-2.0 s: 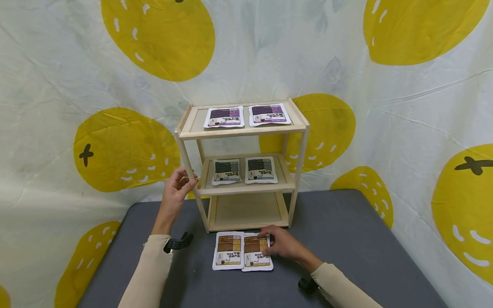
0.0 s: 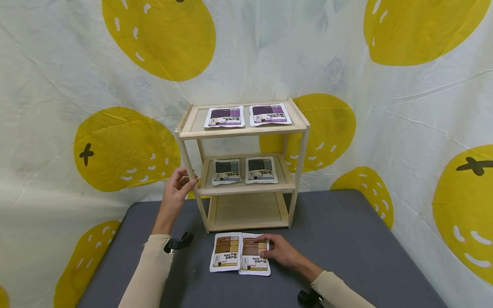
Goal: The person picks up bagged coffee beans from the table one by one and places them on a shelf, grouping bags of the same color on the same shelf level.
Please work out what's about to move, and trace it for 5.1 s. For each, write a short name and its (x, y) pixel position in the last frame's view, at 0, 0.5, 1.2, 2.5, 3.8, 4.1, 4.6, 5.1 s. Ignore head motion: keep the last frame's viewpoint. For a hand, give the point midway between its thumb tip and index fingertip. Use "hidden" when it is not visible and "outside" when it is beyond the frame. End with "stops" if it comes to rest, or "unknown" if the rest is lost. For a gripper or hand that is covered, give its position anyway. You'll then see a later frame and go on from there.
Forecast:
brown and white coffee bag: (254, 254) (260, 253) (263, 234) (254, 213) (260, 207) stops
right hand: (262, 249) (267, 246) (272, 228) (264, 209) (272, 201) (274, 201) (272, 200) (268, 205)

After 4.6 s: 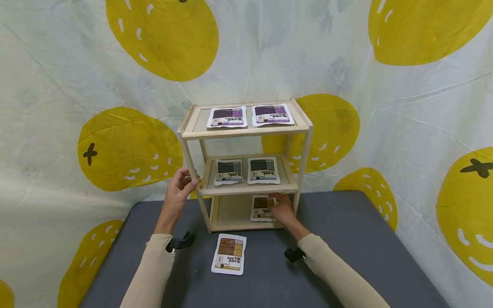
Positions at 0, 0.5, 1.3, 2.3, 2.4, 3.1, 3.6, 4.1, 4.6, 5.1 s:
brown and white coffee bag: (229, 254) (229, 254) (229, 254) (229, 254) (229, 254) (229, 254) (228, 256) (231, 253) (237, 251) (239, 242)
right hand: (274, 201) (270, 206) (262, 215) (254, 229) (252, 230) (245, 240) (238, 246) (239, 245) (244, 237) (249, 230)

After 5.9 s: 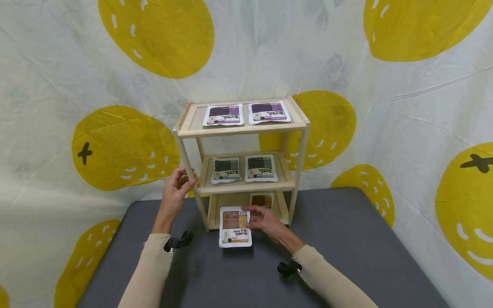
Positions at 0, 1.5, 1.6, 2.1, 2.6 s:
brown and white coffee bag: (235, 227) (232, 213) (232, 212) stops
right hand: (248, 218) (246, 205) (245, 205) (242, 202) (243, 201)

